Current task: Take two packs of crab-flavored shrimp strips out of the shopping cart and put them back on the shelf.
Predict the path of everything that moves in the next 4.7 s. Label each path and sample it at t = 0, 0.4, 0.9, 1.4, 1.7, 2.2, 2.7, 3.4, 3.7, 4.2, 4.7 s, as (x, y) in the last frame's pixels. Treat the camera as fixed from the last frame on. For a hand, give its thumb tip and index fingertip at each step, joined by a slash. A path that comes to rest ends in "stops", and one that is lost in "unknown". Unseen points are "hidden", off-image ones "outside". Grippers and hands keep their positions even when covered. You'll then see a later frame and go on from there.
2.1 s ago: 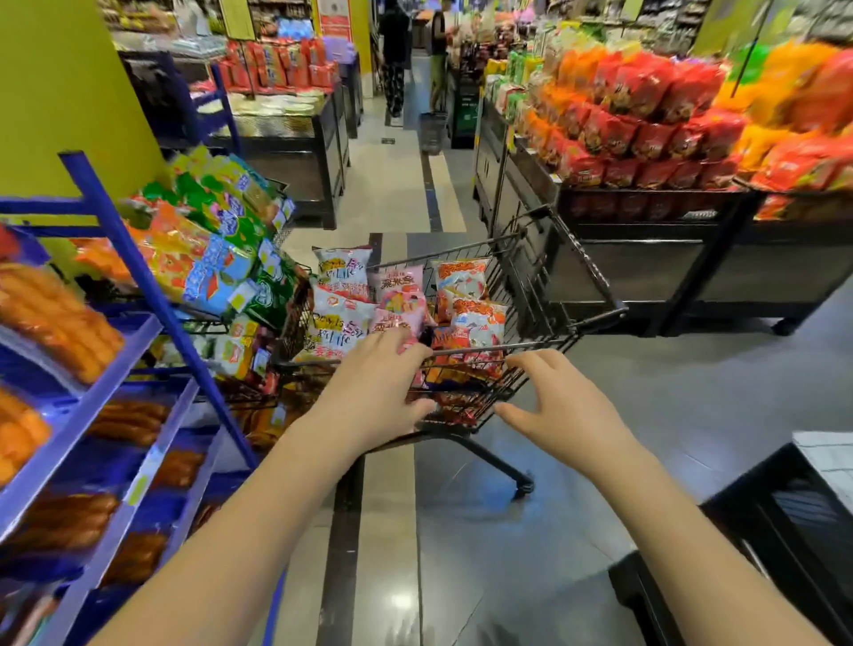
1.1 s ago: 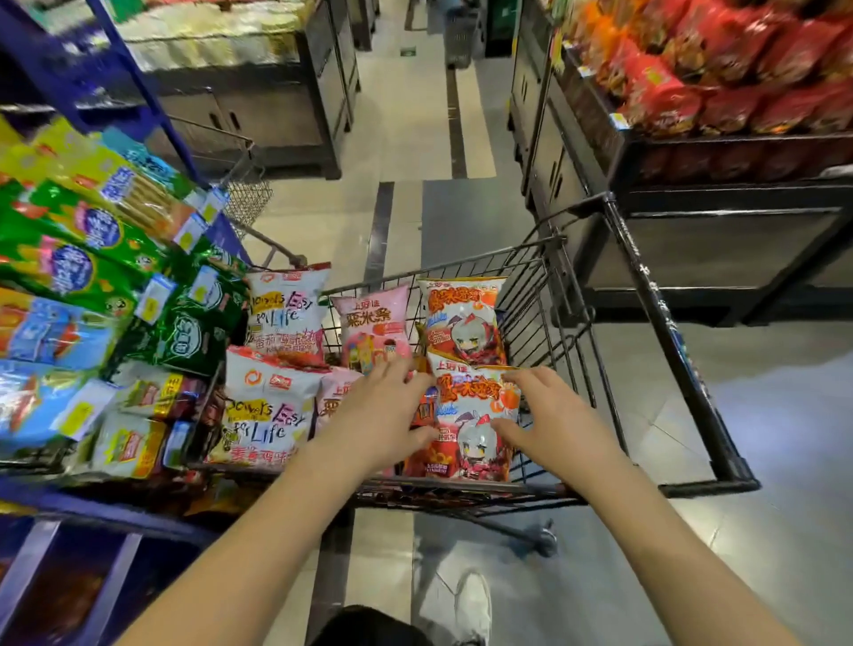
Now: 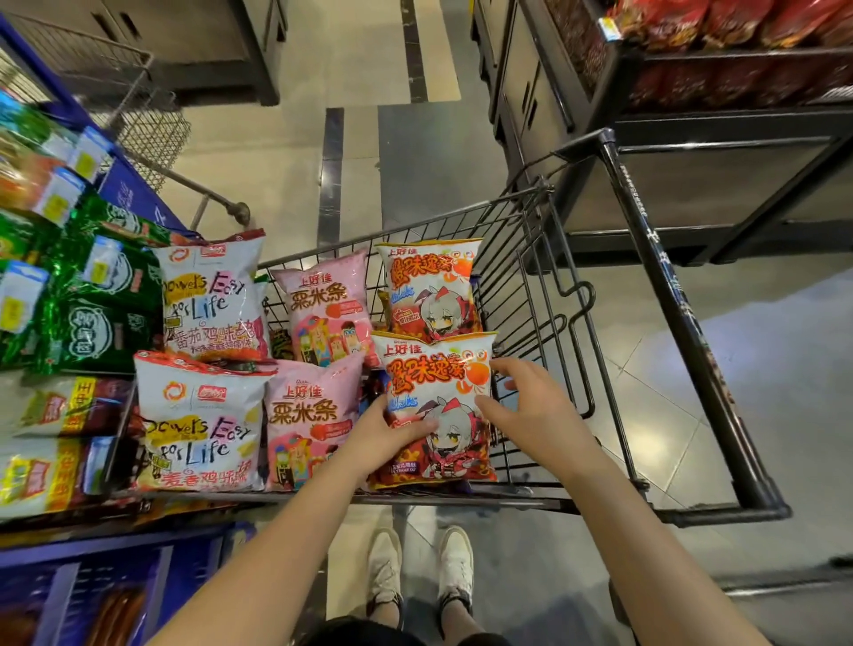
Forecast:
orange and white crab-flavored snack bag: (437, 408) (385, 363) (316, 334) (303, 324) (266, 296) (122, 345) outside hidden hidden hidden hidden
orange and white crab-flavored snack bag: (431, 292) (431, 292) (434, 302) (433, 291) (424, 260) (333, 254) (125, 479) hidden hidden hidden hidden
left hand: (440, 425)/(416, 401) (384, 365)/(358, 347) (309, 328)/(295, 318) (299, 325)/(281, 309) (253, 299)/(235, 283) outside/(44, 318) outside unknown
right hand: (477, 393)/(488, 357) (468, 338)/(485, 316) (431, 306)/(462, 293) (420, 303)/(444, 292) (415, 278)/(427, 252) (336, 251)/(328, 225) (118, 524)/(119, 440) unknown

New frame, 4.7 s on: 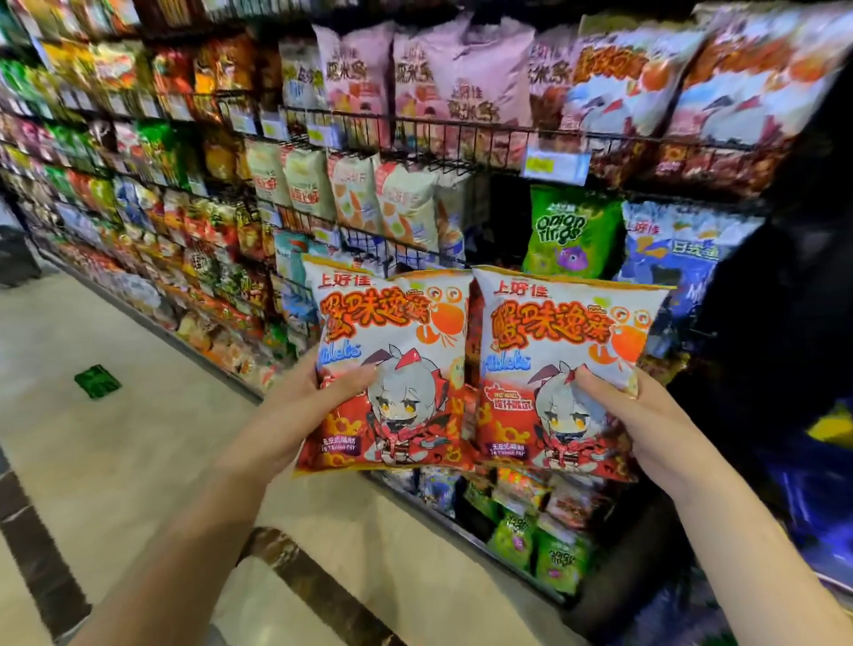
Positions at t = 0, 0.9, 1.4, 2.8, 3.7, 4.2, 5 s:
orange and white crab-flavored snack bag: (388, 366) (501, 150) (526, 100) (555, 98) (553, 124) (547, 128) (565, 107)
orange and white crab-flavored snack bag: (560, 374) (668, 177) (710, 130) (761, 55) (747, 79) (753, 115) (737, 101)
left hand: (382, 374)/(374, 344) (484, 141)/(498, 143) (500, 98)/(520, 95) (536, 92)/(550, 88) (532, 121)/(553, 114) (522, 124)/(545, 119) (548, 110)/(556, 93)
right hand: (578, 373)/(567, 349) (680, 166)/(683, 165) (739, 112)/(734, 114) (779, 19)/(773, 53) (754, 68)/(778, 59) (764, 121)/(786, 106) (748, 102)/(804, 63)

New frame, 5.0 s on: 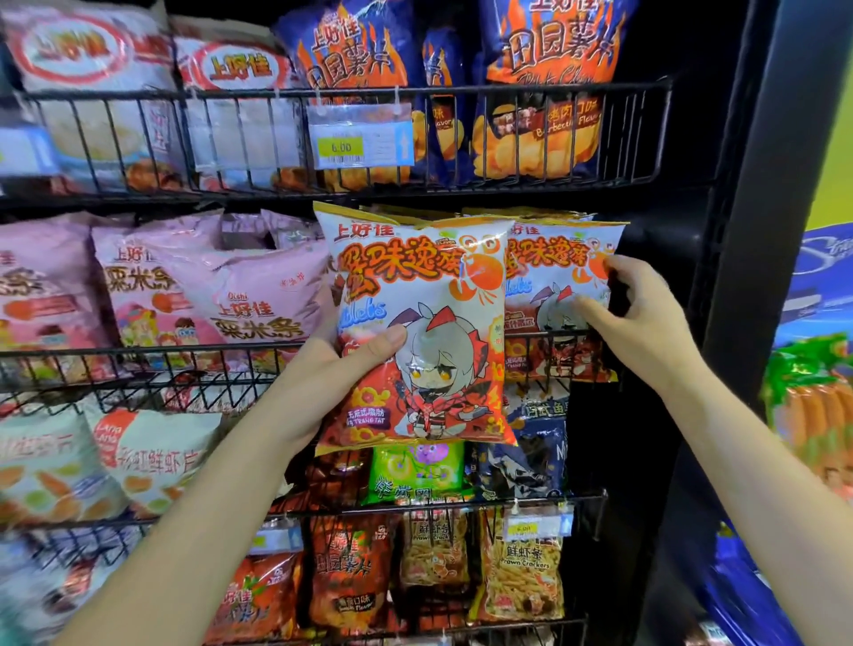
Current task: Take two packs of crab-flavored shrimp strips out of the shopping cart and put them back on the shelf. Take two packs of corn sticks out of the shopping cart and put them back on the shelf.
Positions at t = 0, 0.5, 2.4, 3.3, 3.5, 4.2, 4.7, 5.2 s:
orange and white crab-flavored snack bag: (417, 330) (418, 259) (417, 297) (413, 303) (413, 303) hidden hidden hidden
left hand: (400, 339)/(394, 310) (399, 280)/(385, 243) (397, 298)/(364, 266) (560, 450)/(557, 387) (702, 580)/(702, 492) unknown
right hand: (573, 299)/(595, 265) (450, 276)/(460, 241) (472, 304)/(494, 284) (623, 482)/(626, 404) (787, 636)/(809, 537) unknown

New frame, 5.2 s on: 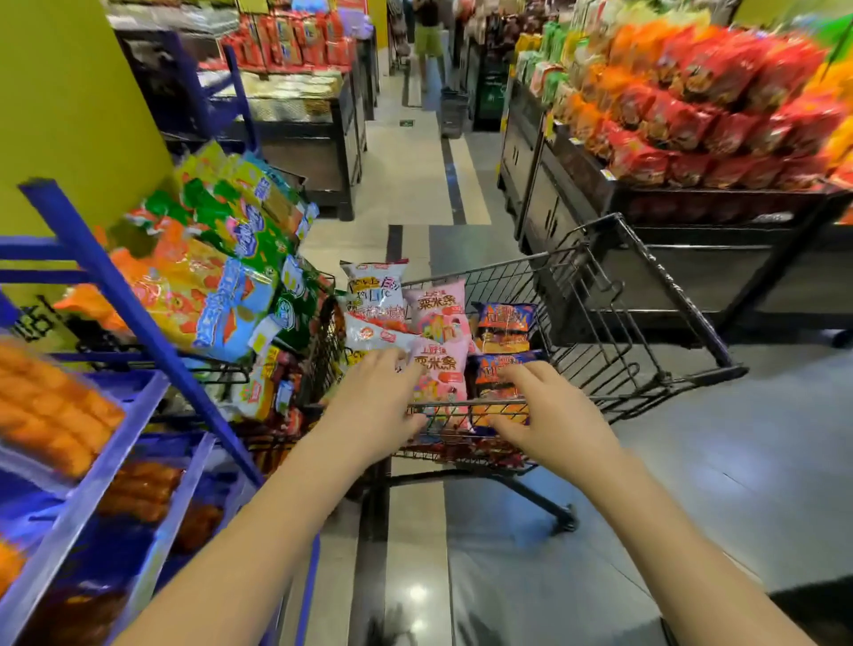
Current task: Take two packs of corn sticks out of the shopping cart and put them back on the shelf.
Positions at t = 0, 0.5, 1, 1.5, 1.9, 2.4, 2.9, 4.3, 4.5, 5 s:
pink corn stick bag: (440, 380) (440, 380) (440, 380) (438, 376) (437, 381) (467, 366) (507, 334) (530, 314) (539, 304) (542, 276)
pink corn stick bag: (440, 310) (440, 310) (440, 310) (440, 310) (440, 310) (440, 310) (445, 312) (457, 313) (460, 307) (460, 283)
left hand: (429, 412)/(424, 363) (419, 357)/(414, 328) (433, 339)/(425, 317) (427, 340)/(424, 322) (426, 338)/(423, 320) (439, 319)/(433, 304) (453, 311)/(429, 314) (470, 301)/(437, 315) (473, 294)/(445, 310) (471, 278)/(440, 271)
right hand: (489, 414)/(497, 367) (457, 353)/(465, 324) (461, 343)/(463, 323) (441, 371)/(457, 367) (438, 380)/(445, 373) (468, 359)/(480, 358) (509, 320)/(516, 330) (533, 298)/(535, 307) (544, 282)/(547, 299) (547, 254)/(548, 266)

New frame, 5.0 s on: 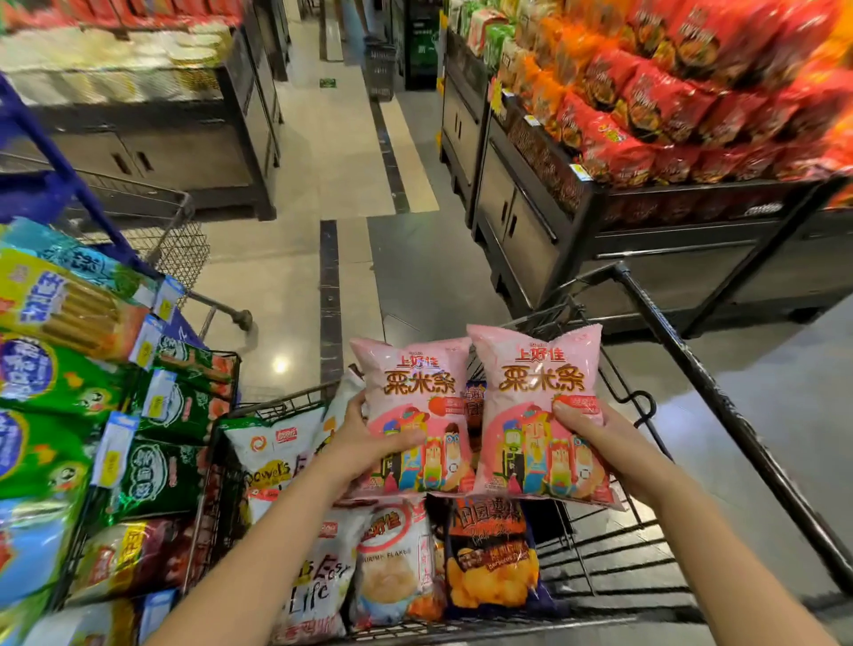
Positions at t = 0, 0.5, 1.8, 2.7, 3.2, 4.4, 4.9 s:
pink corn stick bag: (540, 413) (458, 379) hidden hidden hidden hidden hidden
pink corn stick bag: (412, 416) (310, 416) hidden hidden hidden hidden hidden
left hand: (429, 438)/(379, 390) (312, 425)/(278, 390) unknown
right hand: (552, 404)/(548, 397) (471, 367)/(461, 362) unknown

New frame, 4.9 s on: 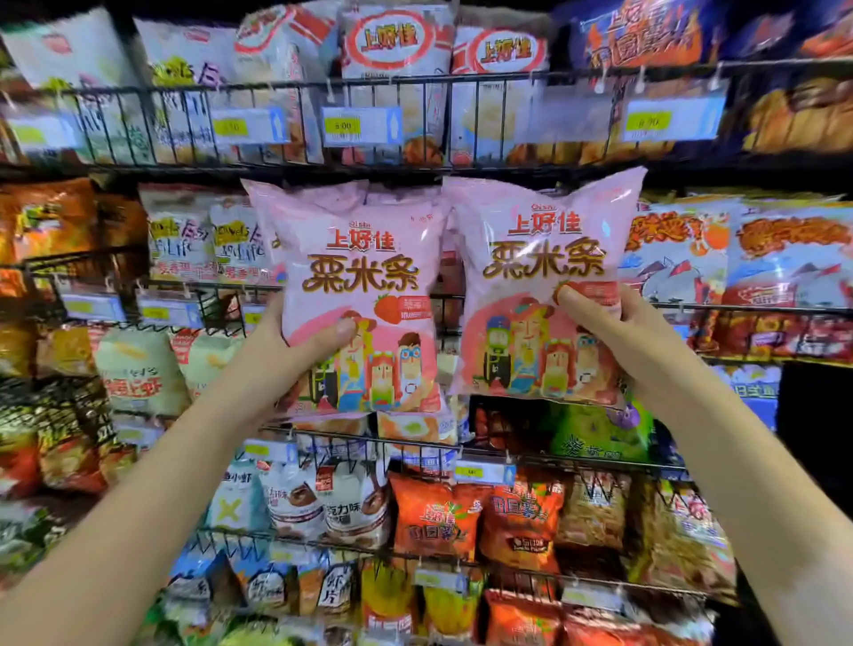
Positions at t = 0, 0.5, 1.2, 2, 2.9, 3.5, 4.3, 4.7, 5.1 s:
pink corn stick bag: (542, 289) (533, 212) (551, 195) (539, 236) (532, 265) (535, 259) (522, 247) stops
pink corn stick bag: (357, 300) (356, 263) (365, 260) (373, 266) (381, 265) (394, 268) (402, 184) (407, 226) (402, 237)
left hand: (353, 328)/(331, 288) (341, 272)/(314, 241) (351, 273)/(339, 243) (364, 276)/(347, 255) (370, 284)/(356, 254) (384, 277)/(363, 244) (373, 217)/(360, 184) (381, 239)/(353, 191) (372, 245)/(352, 210)
right hand: (561, 289)/(555, 277) (535, 215)/(537, 213) (544, 230)/(574, 197) (542, 261)/(542, 252) (537, 284)/(538, 283) (538, 288)/(567, 277) (426, 216)/(456, 177) (428, 251)/(452, 229) (414, 246)/(447, 234)

